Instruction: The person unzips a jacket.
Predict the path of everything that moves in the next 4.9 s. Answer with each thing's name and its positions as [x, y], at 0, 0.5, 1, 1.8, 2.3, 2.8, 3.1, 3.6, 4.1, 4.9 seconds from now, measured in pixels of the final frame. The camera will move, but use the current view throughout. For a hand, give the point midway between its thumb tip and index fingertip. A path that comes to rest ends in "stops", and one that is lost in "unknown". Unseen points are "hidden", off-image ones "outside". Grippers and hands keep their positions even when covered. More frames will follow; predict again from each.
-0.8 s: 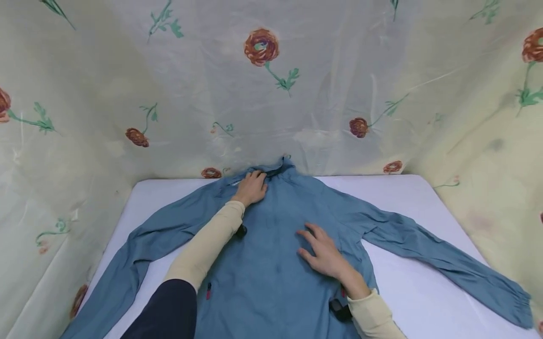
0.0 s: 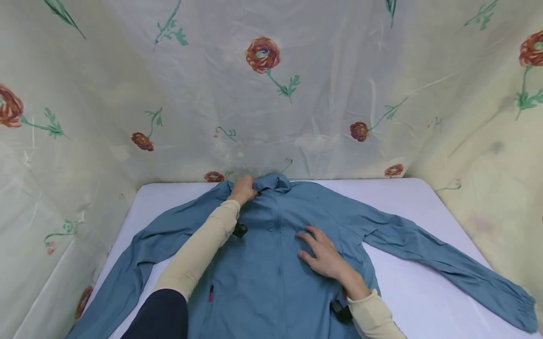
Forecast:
left hand: [265, 190] [277, 172] [284, 176] [282, 176] [278, 177] [275, 176] [275, 175] [274, 175] [272, 174] [278, 186]
right hand: [306, 237] [306, 198] [289, 180] [286, 181] [283, 183] [280, 187] [281, 190] [282, 195] stops

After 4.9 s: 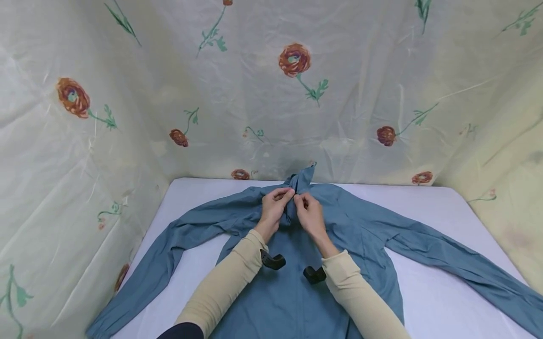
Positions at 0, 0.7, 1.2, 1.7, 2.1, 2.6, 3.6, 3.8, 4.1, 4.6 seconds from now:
right hand: [304, 197] [303, 202] [303, 204] [305, 206] [305, 208] [307, 206] [305, 208] [304, 210] [304, 212] [303, 214]

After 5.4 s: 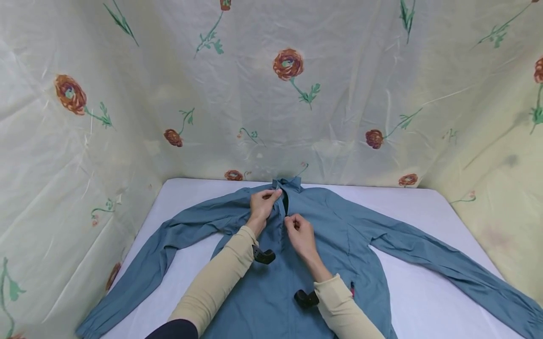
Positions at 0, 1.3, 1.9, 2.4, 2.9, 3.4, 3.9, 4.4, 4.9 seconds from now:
left hand: [290, 190] [289, 188] [285, 190] [294, 212] [292, 210] [292, 208] [291, 207] stops
right hand: [295, 217] [295, 223] [296, 224] [294, 223] [293, 223] [293, 226] [292, 227] [291, 230] [291, 232]

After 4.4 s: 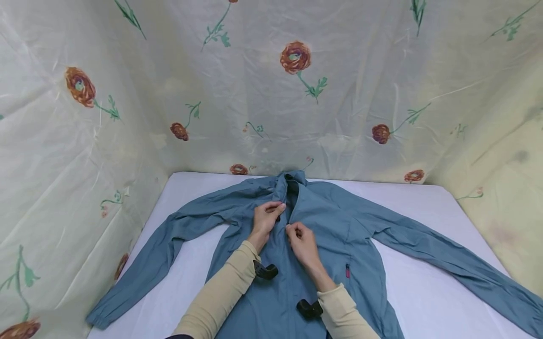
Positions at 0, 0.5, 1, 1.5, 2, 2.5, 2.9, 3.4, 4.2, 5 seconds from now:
left hand: [294, 201] [294, 199] [293, 197] [290, 195] [289, 194] [287, 192] [285, 192] [299, 213] [294, 220] [291, 217]
right hand: [296, 225] [296, 227] [297, 228] [296, 231] [296, 232] [295, 234] [294, 234] [297, 228] [297, 231] [296, 237]

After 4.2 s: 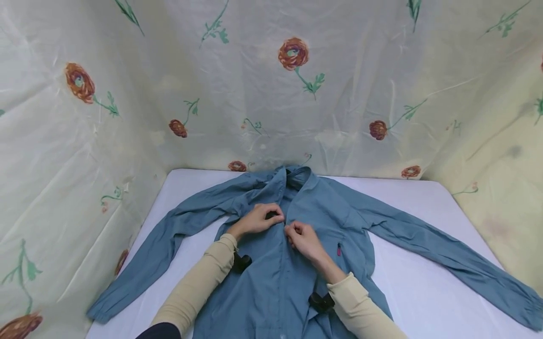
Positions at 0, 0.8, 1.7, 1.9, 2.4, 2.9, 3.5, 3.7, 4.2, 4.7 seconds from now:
left hand: [292, 216] [290, 213] [284, 232] [289, 229] [291, 218] [291, 216] [290, 215] [289, 215] [287, 213] [285, 213]
right hand: [295, 226] [294, 232] [297, 231] [294, 233] [294, 233] [294, 234] [294, 235] [294, 235] [293, 237] [292, 242]

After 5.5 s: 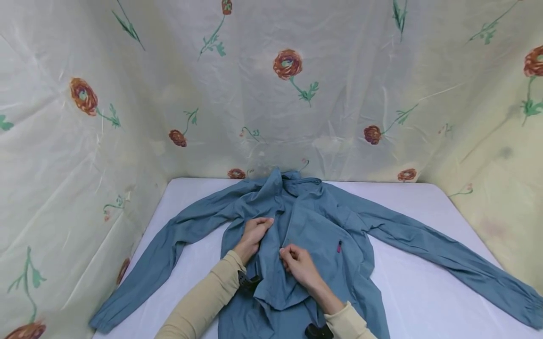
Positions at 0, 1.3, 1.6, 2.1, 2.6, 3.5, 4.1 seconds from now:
left hand: [283, 216] [284, 220] [285, 234] [282, 225] [279, 221] [274, 219] [275, 219]

